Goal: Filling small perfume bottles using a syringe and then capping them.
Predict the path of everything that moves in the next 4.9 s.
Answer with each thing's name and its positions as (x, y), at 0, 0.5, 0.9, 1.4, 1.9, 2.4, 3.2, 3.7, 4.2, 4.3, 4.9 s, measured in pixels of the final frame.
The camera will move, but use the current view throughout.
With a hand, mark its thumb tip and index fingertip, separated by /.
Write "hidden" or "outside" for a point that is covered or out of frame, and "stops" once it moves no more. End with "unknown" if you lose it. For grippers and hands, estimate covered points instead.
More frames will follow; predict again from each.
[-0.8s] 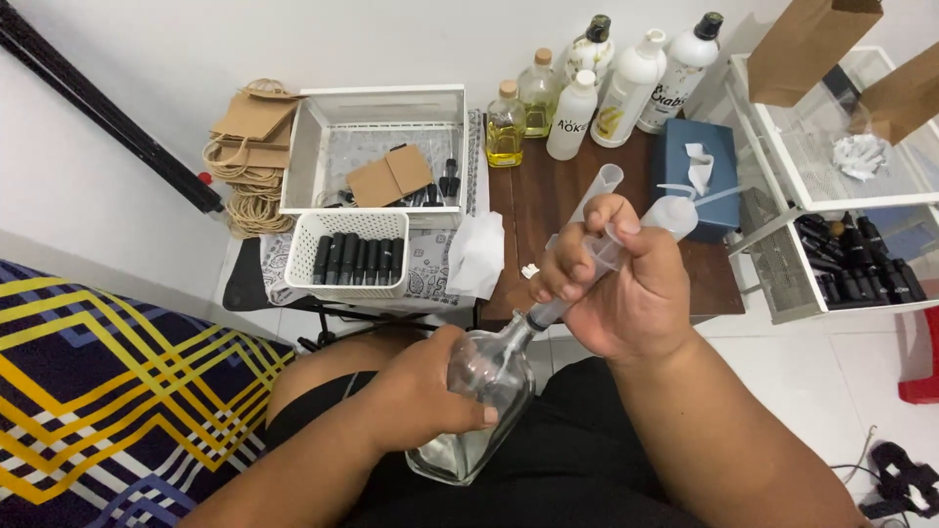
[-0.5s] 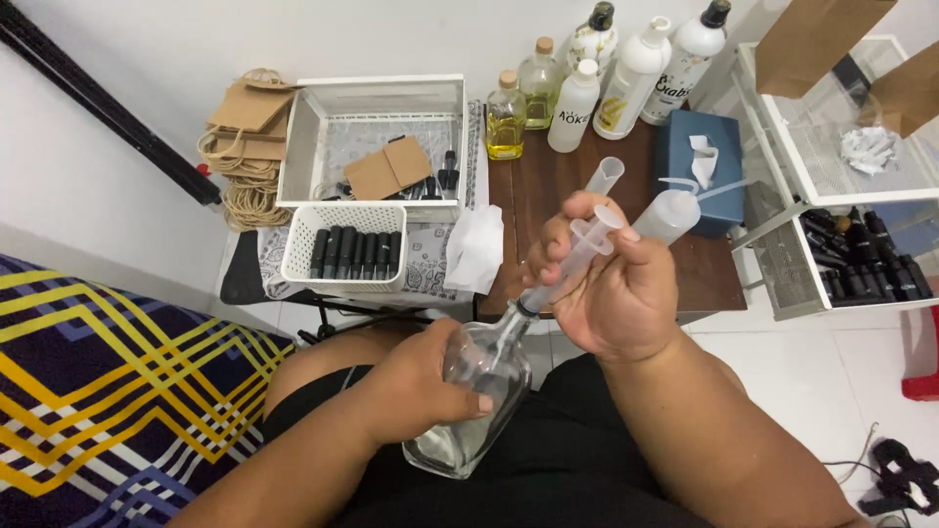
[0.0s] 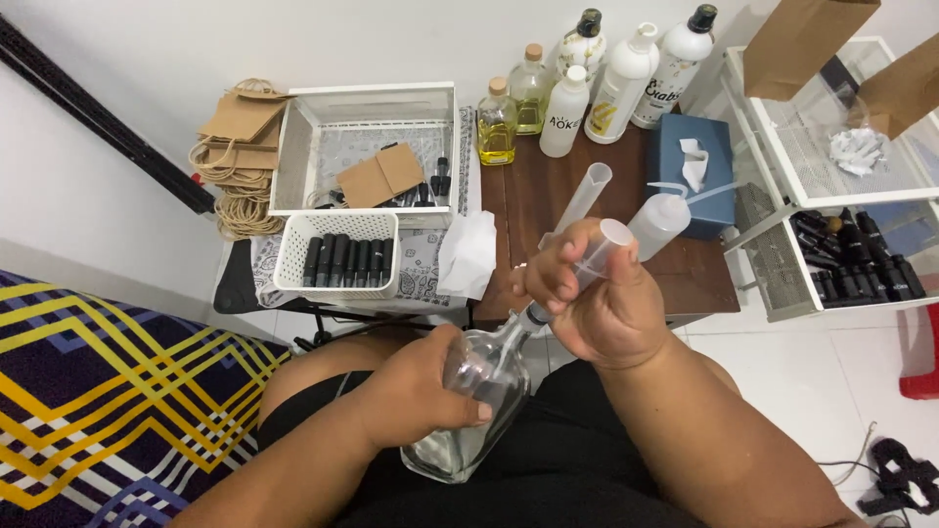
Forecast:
clear glass bottle: (469, 400) (474, 403) (469, 389) (495, 350) (494, 341) (508, 327) (517, 232) (513, 207) stops
plastic syringe with tube: (569, 280) (593, 297) (604, 272) (592, 272) (564, 246) (581, 230) (722, 143) (764, 143) (763, 148) stops
left hand: (488, 414)/(471, 367) (492, 417)/(475, 369) (487, 406)/(468, 344) (509, 382)/(483, 316) (517, 351)/(486, 308) (531, 331)/(496, 298) (530, 263)/(506, 213) (528, 228)/(489, 196) (526, 236)/(491, 199) (528, 236)/(485, 195) (429, 269)/(455, 279)
right hand: (621, 246)/(569, 264) (688, 260)/(601, 308) (732, 242)/(609, 277) (622, 248)/(594, 267) (605, 221)/(555, 207) (620, 195)/(572, 220) (841, 132)/(764, 120) (878, 137)/(799, 136) (876, 139)/(808, 141) (876, 141)/(808, 142) (862, 138)/(805, 139)

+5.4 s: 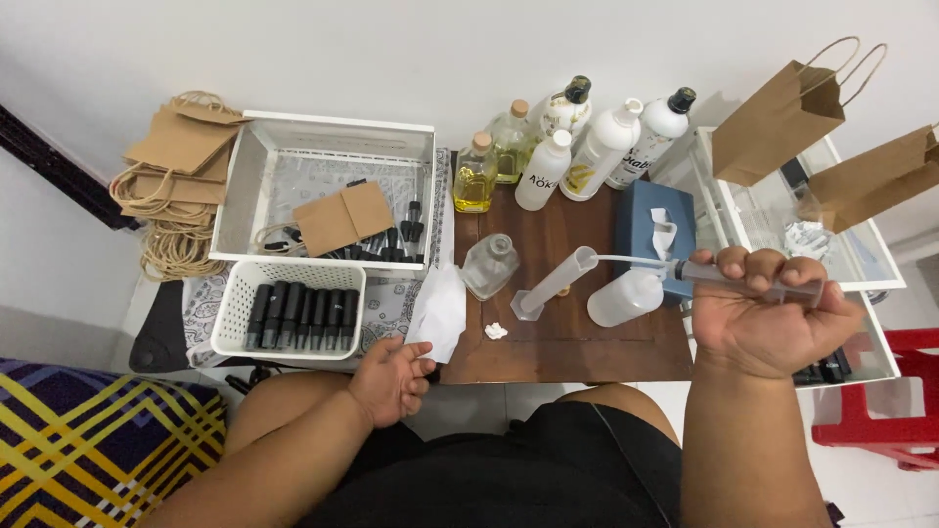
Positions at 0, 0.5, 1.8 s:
plastic syringe with tube: (741, 280) (699, 272) (538, 227)
left hand: (403, 340)/(426, 349) (394, 340)/(419, 347) (373, 348)/(401, 350)
right hand: (829, 290)/(787, 284) (767, 272)/(747, 269) (573, 213)/(552, 203)

